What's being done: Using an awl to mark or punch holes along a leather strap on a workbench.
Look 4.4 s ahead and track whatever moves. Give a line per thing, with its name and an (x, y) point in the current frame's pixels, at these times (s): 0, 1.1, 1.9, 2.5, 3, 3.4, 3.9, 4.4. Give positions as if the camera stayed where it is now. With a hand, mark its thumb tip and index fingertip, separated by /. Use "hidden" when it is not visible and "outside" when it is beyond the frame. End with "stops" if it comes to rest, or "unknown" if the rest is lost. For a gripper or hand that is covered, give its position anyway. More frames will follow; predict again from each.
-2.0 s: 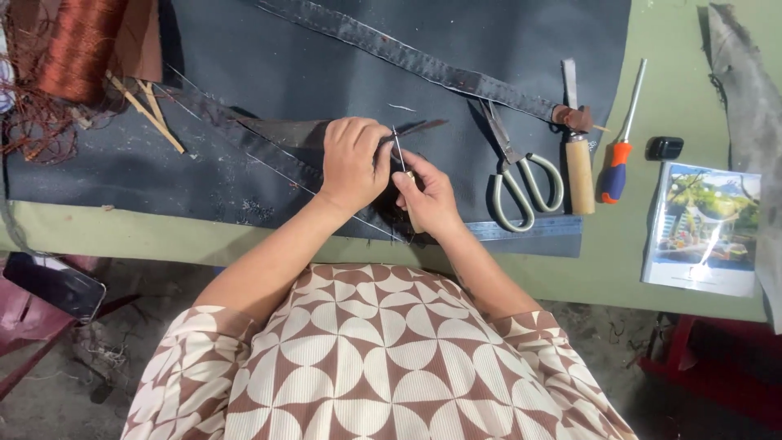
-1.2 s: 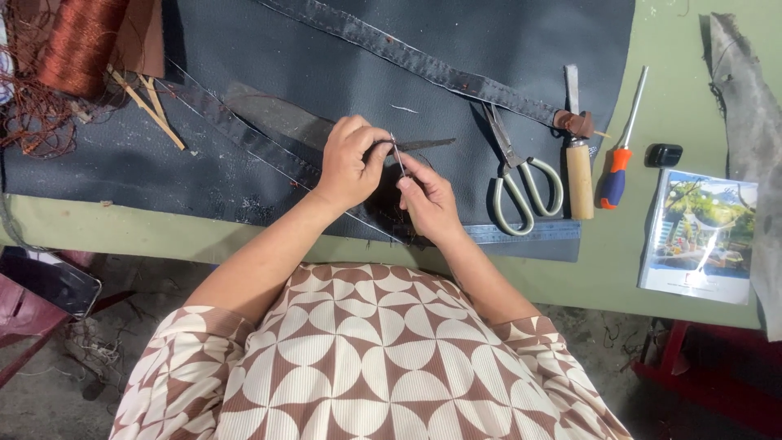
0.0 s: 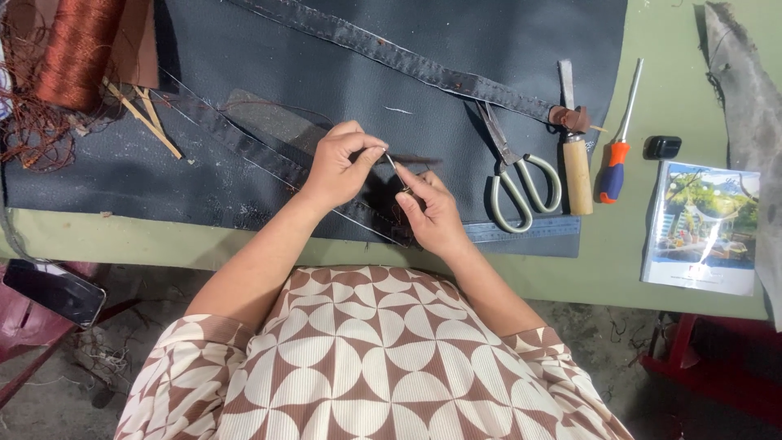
length of thin brown thread: (269, 103) (269, 103) (420, 160) (419, 157) (418, 159) (409, 154) hidden hidden
right hand: (403, 195)/(400, 167) (398, 194)/(400, 173) (397, 195)/(391, 167) (413, 193)/(400, 177) (406, 195)/(400, 179) (402, 183)/(392, 169) (393, 190)/(406, 168) (404, 178)/(392, 171)

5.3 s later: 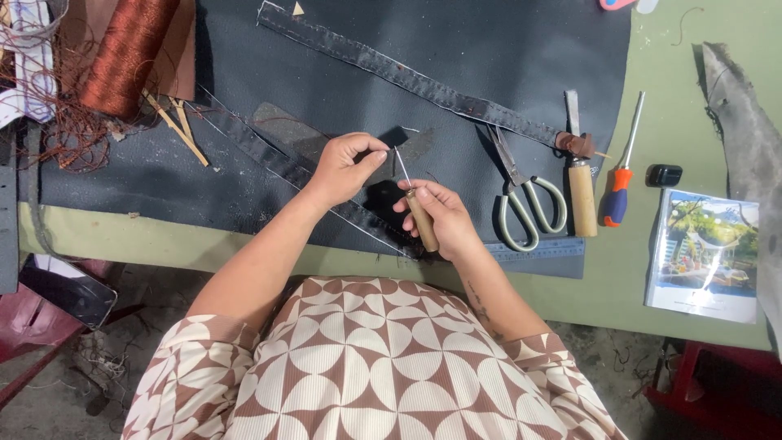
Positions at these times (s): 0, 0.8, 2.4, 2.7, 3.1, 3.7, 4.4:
wooden-handled awl: (412, 198) (415, 193) (690, 240) (753, 315) (639, 274) (450, 205) (453, 202)
brown leather strap with dark back: (318, 145) (319, 146) (317, 146) (344, 109) (272, 86) (428, 159) (427, 198)
length of thin brown thread: hidden hidden (517, 163) (527, 164) (397, 169) (416, 161) (437, 163)
left hand: (385, 151)/(391, 155) (387, 154)/(391, 160) (383, 147)/(386, 153) (328, 102)/(332, 113) (259, 67)/(265, 70) (404, 161)/(404, 157) (424, 194)/(434, 188)
right hand: (418, 190)/(401, 184) (410, 197)/(409, 183) (720, 219)/(716, 201) outside (663, 255)/(670, 235) (421, 207)/(428, 182) (427, 207)/(429, 197)

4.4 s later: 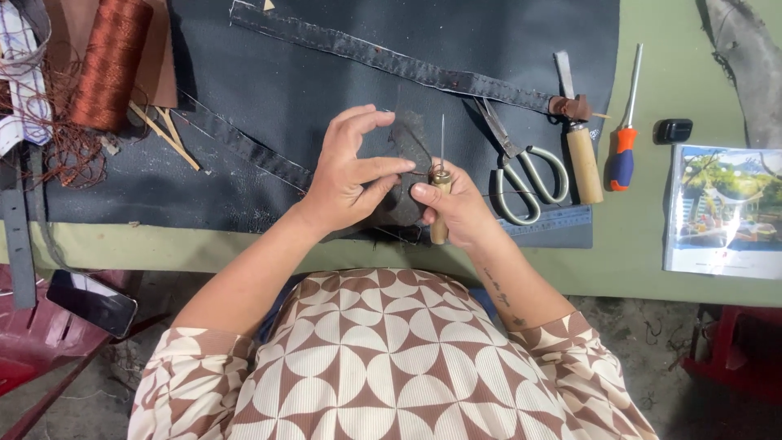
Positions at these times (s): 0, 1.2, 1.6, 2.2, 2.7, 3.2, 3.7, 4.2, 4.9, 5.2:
wooden-handled awl: (440, 178) (602, 160) (607, 188) (508, 162) (481, 170) (440, 172) (422, 190) (428, 175) (397, 181) (395, 182)
brown leather strap with dark back: (409, 177) (374, 119) (381, 117) (377, 121) (377, 124) (378, 128) (386, 123) (417, 113) (401, 120) (403, 119)
length of thin brown thread: (418, 141) (421, 153) stops
left hand: (402, 172)/(411, 164) (334, 131)/(343, 128) (328, 149)/(352, 148) (325, 128)/(353, 139) (338, 145)/(353, 139) (340, 151)/(344, 151) (346, 177)/(340, 163) (372, 139)/(379, 135) (365, 148)/(371, 136) (365, 148)/(372, 138)
right hand: (413, 187)/(415, 177) (605, 157)/(586, 119) (579, 182)/(611, 153) (513, 174)/(496, 141) (473, 179)/(471, 144) (439, 177)/(430, 149) (420, 194)/(415, 171) (429, 179)/(425, 155) (401, 186)/(392, 161) (398, 187)/(389, 163)

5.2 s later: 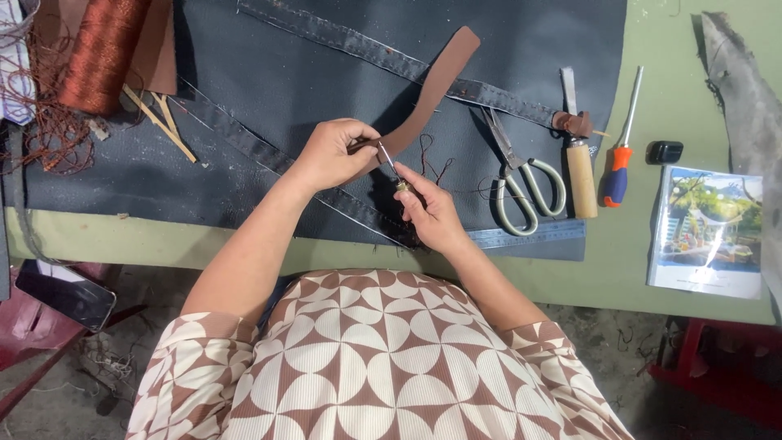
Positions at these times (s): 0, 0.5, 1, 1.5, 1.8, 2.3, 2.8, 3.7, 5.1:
wooden-handled awl: (402, 186) (402, 185) (402, 183) (405, 179) (404, 175) (404, 170) (394, 155) (404, 164) (405, 176)
brown leather strap with dark back: (414, 122) (415, 122) (417, 121) (414, 109) (419, 105) (424, 97) (416, 83) (423, 87) (410, 94)
left hand: (373, 150)/(381, 139) (374, 149)/(381, 139) (373, 149)/(380, 138) (381, 134)/(385, 138) (382, 130)/(384, 126) (383, 128)/(377, 139) (379, 132)/(373, 139) (379, 129)/(384, 121) (370, 132)/(376, 124)
right hand: (405, 191)/(397, 166) (404, 191)/(397, 167) (407, 188)/(399, 165) (408, 180)/(402, 159) (406, 176)/(399, 156) (406, 172)/(398, 153) (399, 168)/(392, 149) (407, 166)/(399, 148) (403, 182)/(403, 157)

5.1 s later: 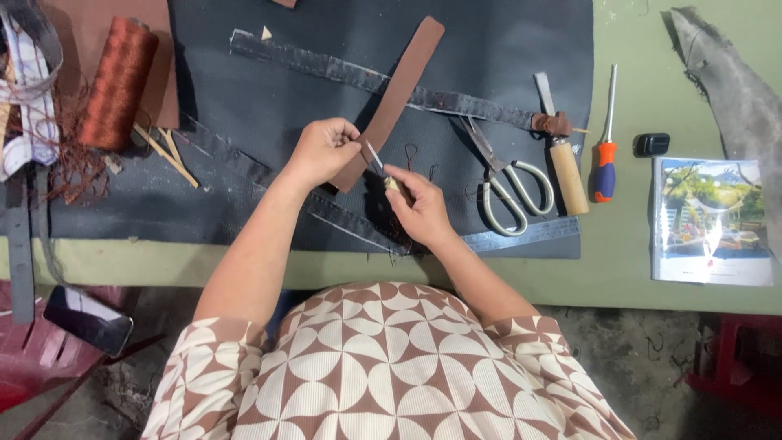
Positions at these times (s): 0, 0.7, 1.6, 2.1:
brown leather strap with dark back: (390, 108) (390, 104) (394, 99) (400, 94)
left hand: (355, 145)/(361, 137) (357, 145)/(362, 138) (363, 136)/(365, 138) (366, 123)/(367, 134)

